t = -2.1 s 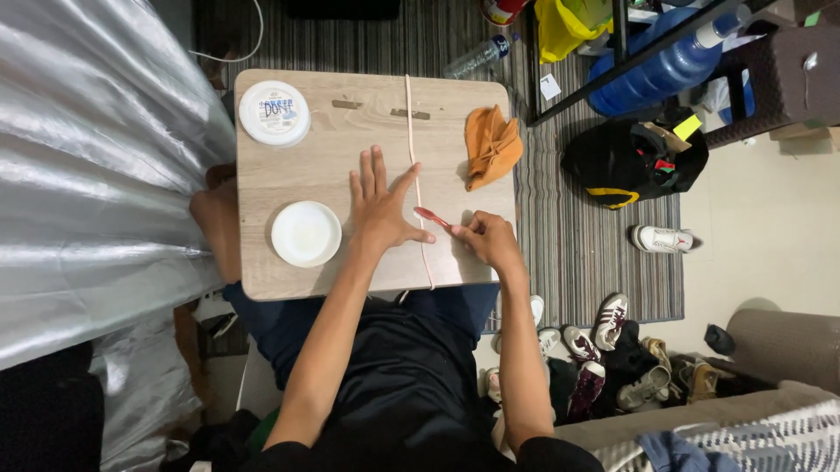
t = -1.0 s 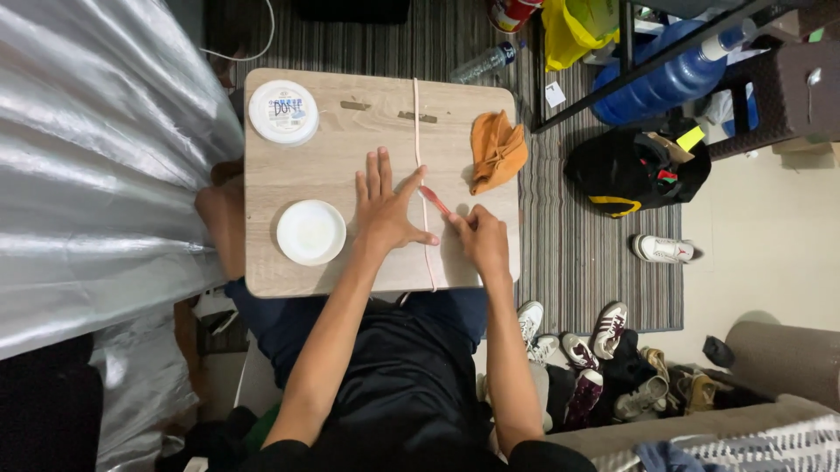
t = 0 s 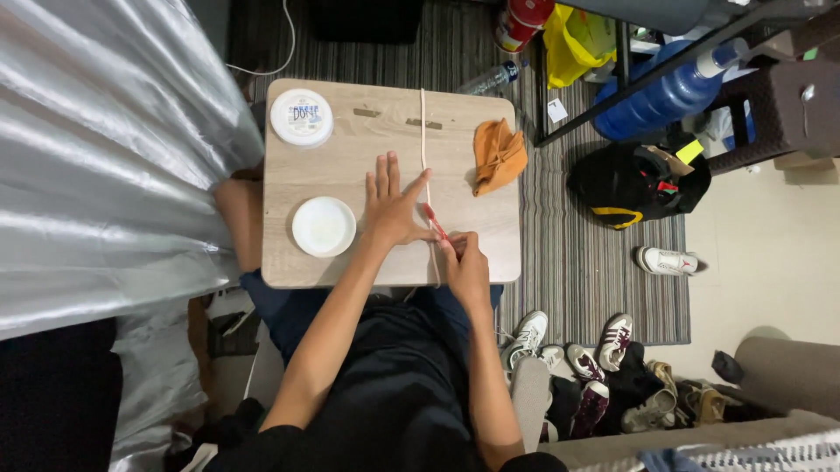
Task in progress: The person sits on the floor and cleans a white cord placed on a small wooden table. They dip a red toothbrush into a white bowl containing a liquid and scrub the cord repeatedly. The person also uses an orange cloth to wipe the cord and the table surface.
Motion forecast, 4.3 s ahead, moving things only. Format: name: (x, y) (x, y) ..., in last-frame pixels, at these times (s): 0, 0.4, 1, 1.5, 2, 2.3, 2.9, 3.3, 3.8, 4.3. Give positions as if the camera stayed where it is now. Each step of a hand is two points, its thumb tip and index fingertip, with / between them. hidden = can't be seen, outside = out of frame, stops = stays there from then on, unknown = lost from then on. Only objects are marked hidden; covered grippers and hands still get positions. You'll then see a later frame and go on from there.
left hand: (439, 239)/(428, 170) (440, 244)/(425, 174) (441, 253)/(425, 183) stops
right hand: (442, 241)/(453, 241) (447, 258)/(445, 238) (443, 261)/(439, 250) (447, 266)/(443, 255) (442, 251)/(440, 247) (443, 262)/(442, 256) (444, 261)/(441, 254) (443, 245)/(441, 238) stops

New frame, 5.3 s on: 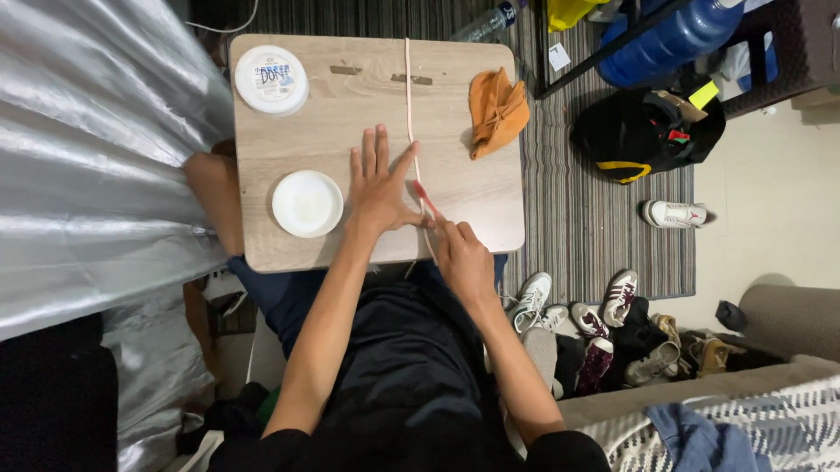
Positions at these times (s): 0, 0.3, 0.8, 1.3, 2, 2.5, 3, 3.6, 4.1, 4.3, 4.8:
red toothbrush: (433, 210) (440, 198) (433, 201) (436, 205) (433, 196) (431, 189) (430, 187) (429, 186) (427, 192) (429, 205) (429, 197)
right hand: (444, 235)/(438, 222) (451, 226)/(444, 215) (444, 226)/(439, 215) (445, 234)/(440, 220) (440, 220)/(439, 212) (440, 214)/(436, 205) (440, 215)/(435, 201) (438, 214)/(435, 199) (434, 222)/(431, 205) (438, 233)/(433, 225) (439, 224)/(435, 217)

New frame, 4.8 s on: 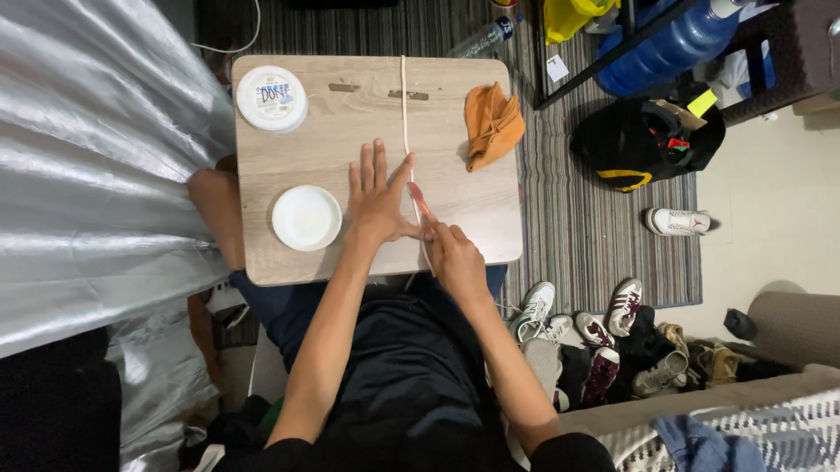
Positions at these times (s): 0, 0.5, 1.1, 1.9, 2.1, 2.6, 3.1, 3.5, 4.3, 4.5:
red toothbrush: (425, 210) (426, 209) (425, 210) (428, 227) (428, 227) (427, 231) (425, 226) (425, 206) (424, 222) (425, 207)
right hand: (436, 236)/(432, 229) (439, 232)/(434, 224) (441, 239)/(432, 230) (451, 256)/(438, 241) (449, 254)/(438, 241) (452, 264)/(436, 245) (452, 259)/(433, 238) (446, 238)/(431, 215) (442, 259)/(430, 233) (439, 246)/(431, 218)

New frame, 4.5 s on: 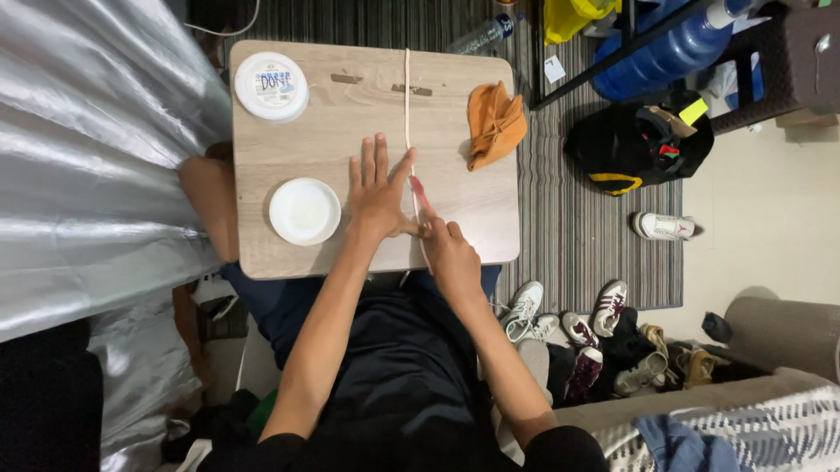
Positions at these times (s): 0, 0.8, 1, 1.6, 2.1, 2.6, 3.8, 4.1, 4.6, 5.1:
right hand: (437, 244)/(430, 216) (435, 239)/(430, 219) (439, 250)/(434, 236) (439, 242)/(436, 233) (443, 245)/(437, 232) (440, 251)/(436, 233) (430, 241)/(428, 221) (432, 242)/(429, 225) (435, 252)/(432, 235) (433, 250)/(430, 234)

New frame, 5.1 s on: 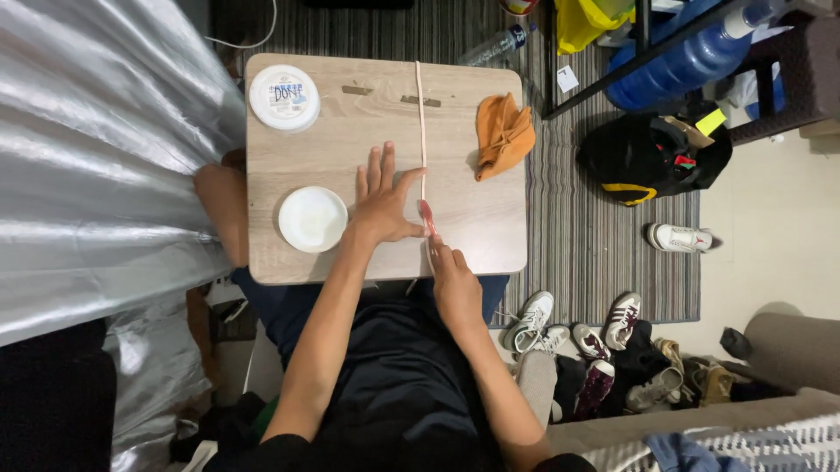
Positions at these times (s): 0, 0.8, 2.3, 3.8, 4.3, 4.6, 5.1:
red toothbrush: (430, 228) (433, 218) (442, 232) (446, 229) (448, 219) (448, 217) (453, 224)
right hand: (439, 259)/(436, 242) (439, 248)/(438, 235) (458, 252)/(448, 244) (463, 241)/(453, 233) (461, 233)/(453, 225) (467, 232)/(457, 224) (470, 239)/(460, 230)

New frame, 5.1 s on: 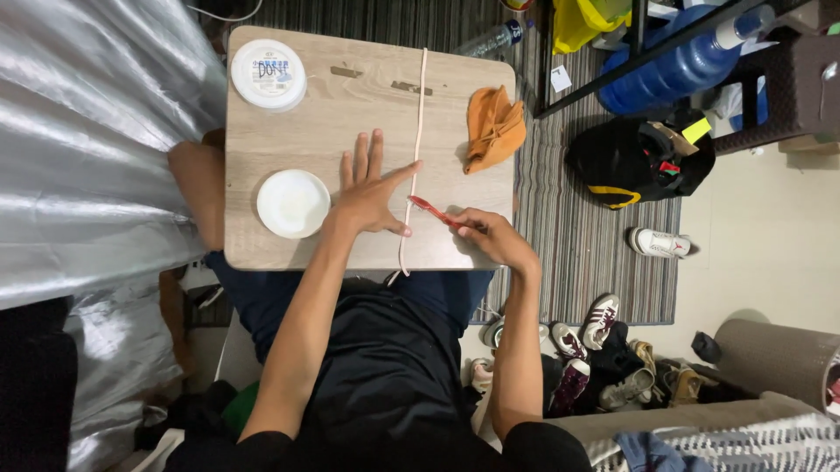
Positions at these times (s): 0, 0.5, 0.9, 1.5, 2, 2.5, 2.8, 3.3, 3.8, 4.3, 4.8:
right hand: (456, 231)/(446, 222) (452, 233)/(443, 225) (451, 237)/(441, 229) (453, 230)/(443, 221) (452, 219)/(445, 209) (452, 219)/(444, 211) (446, 215)/(438, 208) (448, 229)/(440, 221) (448, 221)/(439, 212) (444, 234)/(433, 227) (447, 219)/(437, 210)

